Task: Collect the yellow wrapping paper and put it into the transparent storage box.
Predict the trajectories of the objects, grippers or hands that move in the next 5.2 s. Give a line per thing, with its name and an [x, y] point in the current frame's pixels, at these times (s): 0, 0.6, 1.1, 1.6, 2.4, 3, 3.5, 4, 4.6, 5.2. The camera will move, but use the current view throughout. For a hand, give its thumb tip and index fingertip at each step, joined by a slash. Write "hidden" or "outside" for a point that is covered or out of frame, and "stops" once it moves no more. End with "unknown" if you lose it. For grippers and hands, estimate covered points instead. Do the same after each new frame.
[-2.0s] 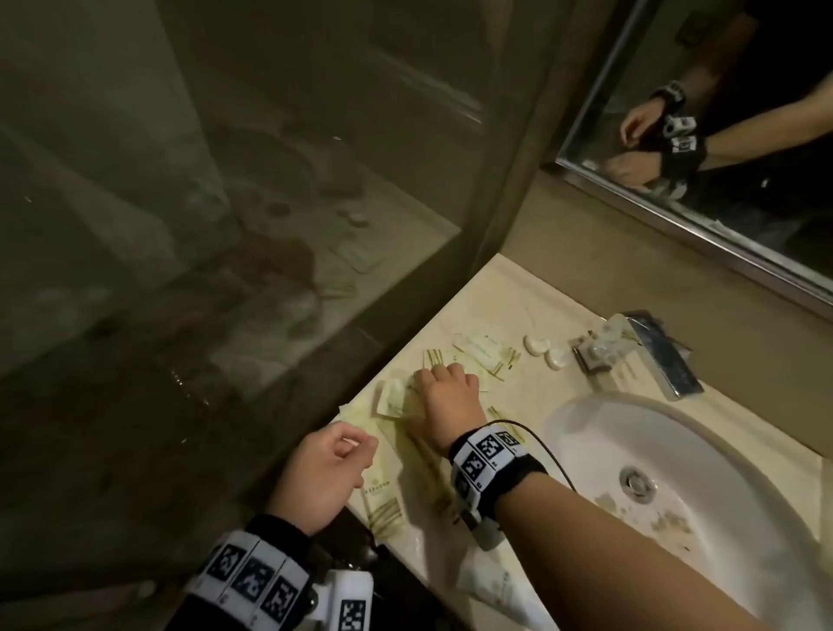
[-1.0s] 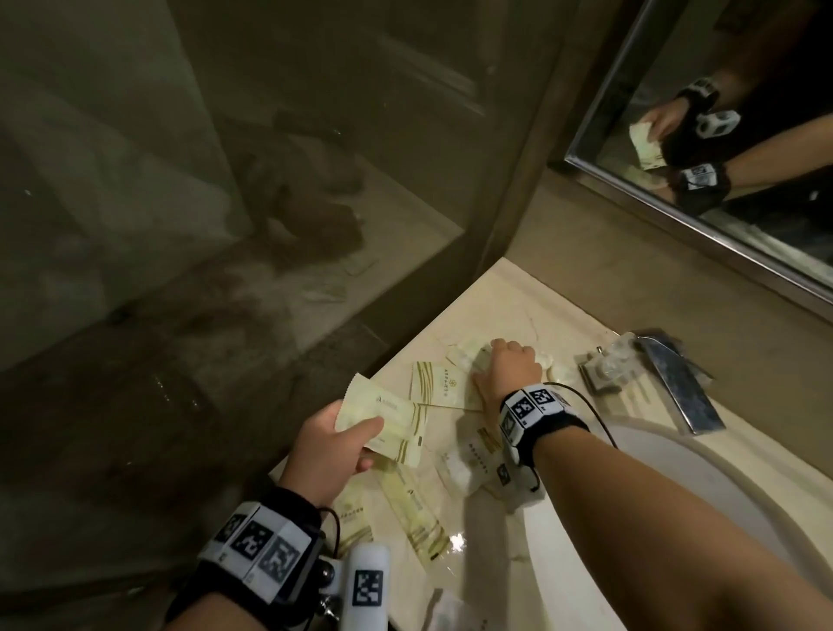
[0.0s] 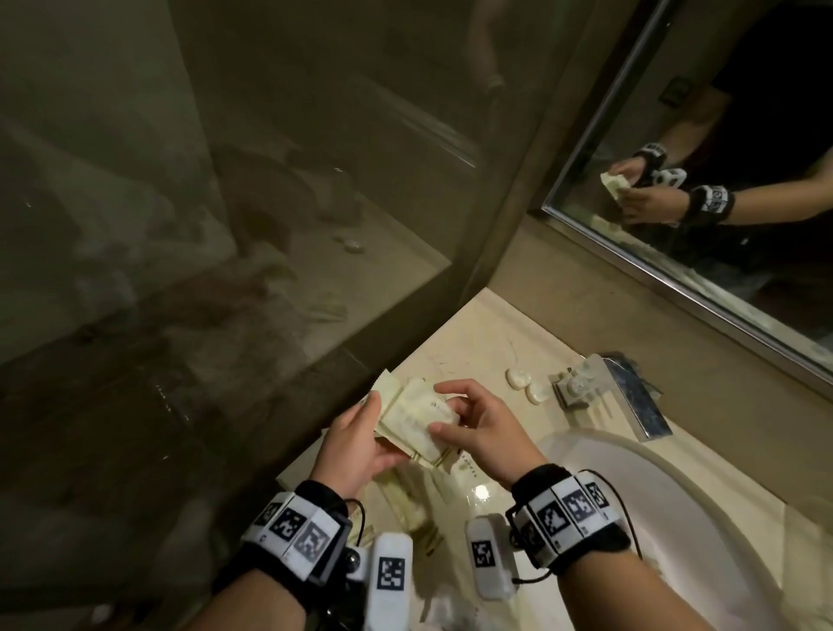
small yellow striped sachet: [392, 398] [388, 394] [361, 413] [343, 414] [400, 384] [337, 396] [349, 387] [460, 400] [518, 424] [712, 542]
small yellow striped sachet: [419, 419] [416, 418] [392, 442] [376, 435] hidden hidden hidden hidden hidden hidden
small yellow striped sachet: hidden hidden [446, 398] [446, 373] [443, 440] [395, 440] [399, 442] hidden hidden hidden
small yellow striped sachet: [462, 465] [462, 465] [462, 465] [462, 465] [460, 466] [458, 467] [484, 445] [530, 493] [571, 532] outside
left hand: [381, 392]/[399, 397] [409, 407]/[408, 396] [369, 430]/[371, 422] [356, 423]/[344, 413] [405, 392]/[411, 386] [366, 418]/[349, 403] [377, 412]/[359, 394] [492, 424]/[456, 395] [541, 459]/[529, 433] [735, 591]/[720, 555]
right hand: [432, 429]/[434, 396] [418, 427]/[434, 408] [456, 411]/[460, 388] [443, 387]/[455, 383] [445, 417]/[451, 410] [454, 469]/[470, 438] [492, 438]/[488, 409] [508, 479]/[536, 478] [557, 493]/[580, 481] outside

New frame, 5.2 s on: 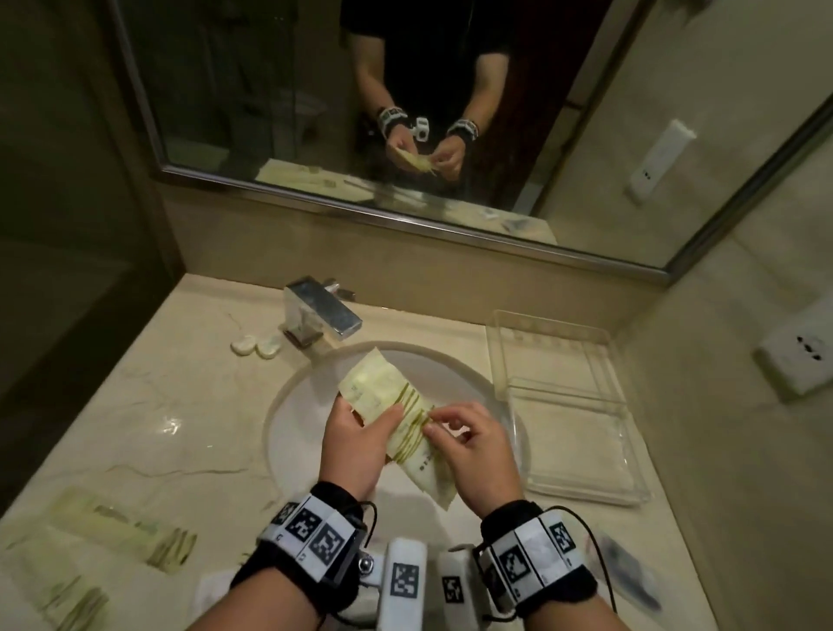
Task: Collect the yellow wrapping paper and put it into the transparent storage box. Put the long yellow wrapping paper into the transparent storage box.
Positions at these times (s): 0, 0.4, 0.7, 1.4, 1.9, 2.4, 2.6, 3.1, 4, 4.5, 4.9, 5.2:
small yellow striped sachet: [372, 386] [489, 393] [538, 401] [536, 411] [526, 411] stops
small yellow striped sachet: [427, 459] [555, 454] [603, 449] [588, 428] [575, 420] [581, 414] [576, 412] [575, 411] [569, 422] stops
long yellow packet: [125, 528] [125, 528] [125, 528] [125, 528] [125, 528] [125, 528] [125, 528] [125, 528] [125, 528] [125, 528] [88, 523] [64, 502]
long yellow packet: [55, 579] [55, 579] [55, 579] [55, 579] [55, 579] [55, 579] [55, 579] [55, 579] [55, 579] [55, 579] [54, 573] [51, 562]
left hand: [401, 410]/[386, 392] [533, 423]/[505, 403] [581, 427]/[555, 408] [556, 417]/[521, 399] [564, 453]/[560, 438] [556, 450]/[556, 433] [558, 448]/[558, 419] [556, 449]/[562, 413] [374, 411]/[367, 390] [50, 521]/[38, 516] [56, 579]/[27, 612] [75, 571]/[38, 597]
right hand: [426, 428]/[425, 421] [555, 419]/[564, 398] [609, 430]/[591, 417] [584, 428]/[582, 412] [568, 415]/[578, 406] [575, 428]/[577, 425] [569, 437]/[565, 418] [567, 427]/[562, 414] [375, 398]/[374, 395] [161, 509]/[174, 491] [144, 530]/[158, 514] [125, 519]/[133, 511]

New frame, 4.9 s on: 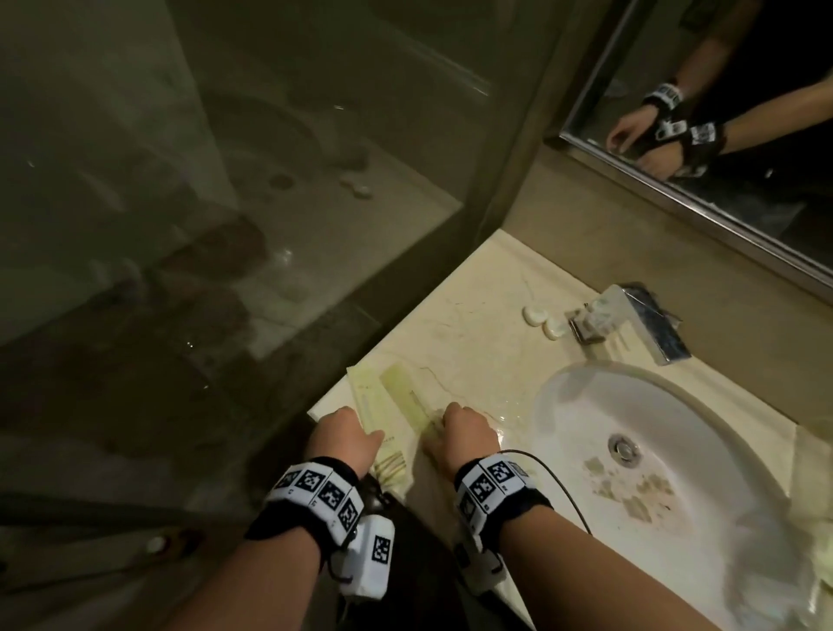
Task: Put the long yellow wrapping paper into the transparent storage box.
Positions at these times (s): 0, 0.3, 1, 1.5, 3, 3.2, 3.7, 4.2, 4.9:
long yellow packet: [411, 403] [418, 383] [475, 381] [628, 429] outside outside outside outside outside
long yellow packet: [377, 423] [376, 413] [410, 388] [589, 387] outside outside outside outside outside
left hand: [385, 430]/[359, 439] [392, 432]/[366, 434] [424, 403]/[413, 403] [609, 417]/[599, 433] outside outside outside outside outside
right hand: [436, 431]/[445, 424] [439, 418]/[447, 416] [485, 386]/[482, 401] [625, 444]/[618, 445] outside outside outside outside outside

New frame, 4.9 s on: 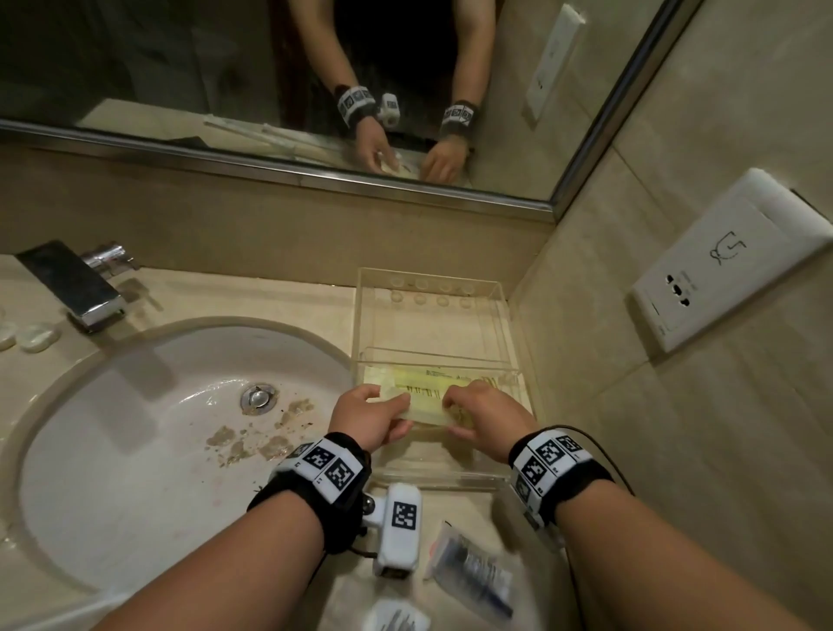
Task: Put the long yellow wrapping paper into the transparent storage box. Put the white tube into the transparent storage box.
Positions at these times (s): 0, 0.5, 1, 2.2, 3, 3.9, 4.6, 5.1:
long white tube packet: hidden hidden hidden hidden outside outside outside [3, 602]
left hand: [410, 398]/[397, 394] [398, 400]/[385, 395] [391, 405]/[383, 406] [316, 452]/[310, 453] outside outside outside outside
right hand: [445, 427]/[445, 406] [452, 413]/[454, 400] [453, 411]/[449, 396] [380, 502]/[395, 497] outside outside outside [118, 522]/[113, 552]

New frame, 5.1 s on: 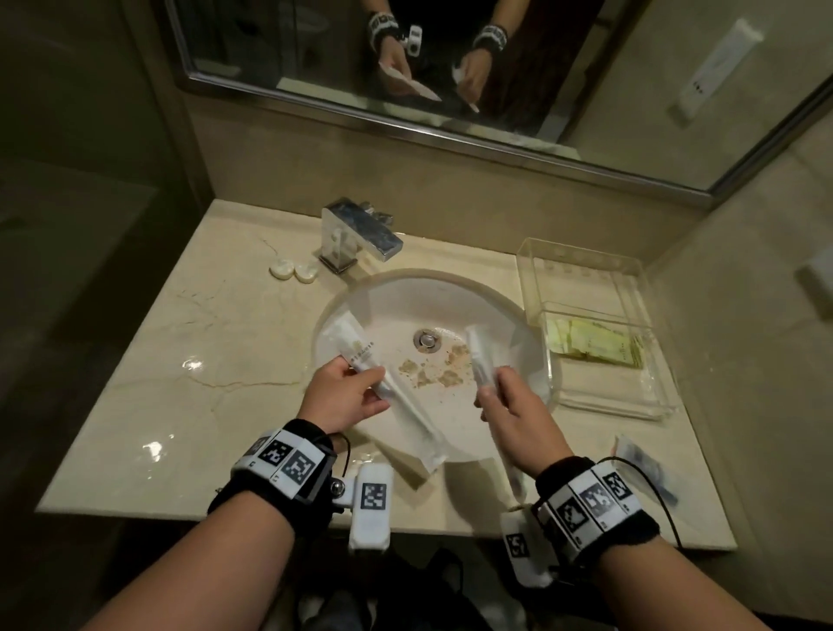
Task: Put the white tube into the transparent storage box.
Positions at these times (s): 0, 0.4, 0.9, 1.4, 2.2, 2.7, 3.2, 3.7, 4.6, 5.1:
long white tube packet: [388, 389] [521, 360] [618, 359] [626, 373] [636, 378] [639, 377] [653, 373] [694, 356] [701, 351] [707, 363]
long white tube packet: [495, 403] [543, 382] [648, 382] [643, 360] [626, 365] [621, 366] [624, 360] [717, 359] stops
left hand: [383, 370]/[377, 371] [510, 380]/[507, 371] [575, 356]/[556, 362] [547, 358]/[540, 362] [543, 366]/[534, 369] [541, 369]/[530, 369] [544, 369]/[535, 367] [573, 361]/[569, 364] [581, 364]/[573, 340] [594, 388]/[567, 382]
right hand: [480, 386]/[488, 401] [517, 384]/[498, 364] [599, 401]/[590, 371] [620, 372]/[615, 365] [601, 383]/[601, 368] [614, 375]/[599, 369] [608, 374]/[597, 367] [605, 393]/[599, 379] [635, 379]/[626, 379] [644, 386]/[627, 389]

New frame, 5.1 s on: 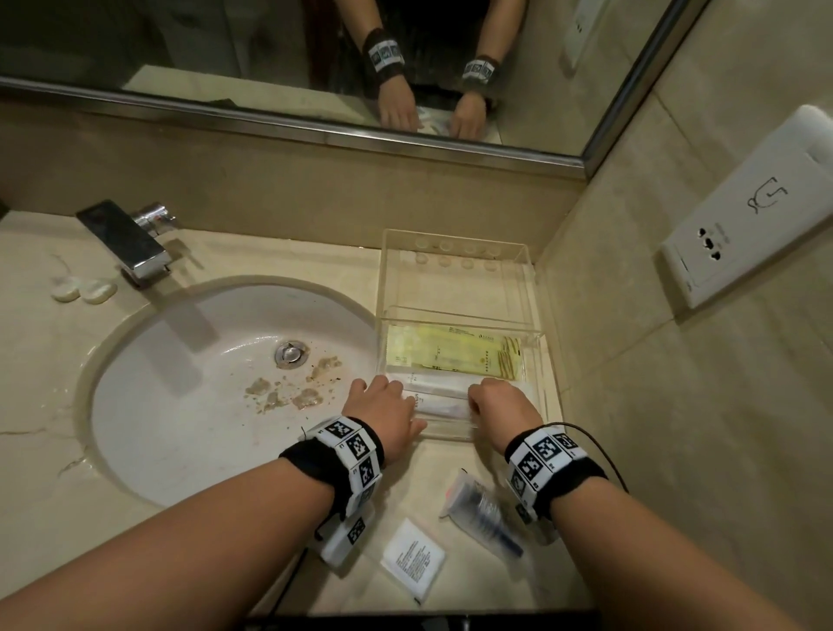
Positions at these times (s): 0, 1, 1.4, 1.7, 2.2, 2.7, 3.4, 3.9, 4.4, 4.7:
long white tube packet: [440, 406] [421, 434] stops
clear packet with dark razor: [484, 517] [478, 543] [481, 490] [469, 430] [462, 401] [458, 393] [420, 398] [423, 404] stops
small white square packet: [411, 557] [411, 557] [411, 557] [411, 557] [411, 557] [411, 557] [411, 557] [411, 557] [382, 521] [392, 471]
left hand: [423, 415]/[405, 405] [406, 417]/[400, 403] [459, 465]/[452, 424] [457, 432]/[454, 422] [451, 393]/[448, 379] [396, 382]/[390, 376] [360, 396]/[356, 398] [347, 404]/[346, 409] [355, 422]/[345, 414] [378, 436]/[369, 443]
right hand: [493, 406]/[478, 410] [465, 553]/[478, 491] [465, 496]/[486, 479] [455, 451]/[476, 422] [474, 419]/[470, 398] [485, 393]/[472, 381] [433, 401]/[436, 395] [409, 537]/[430, 508] [385, 533]/[400, 518] [398, 480]/[411, 451]

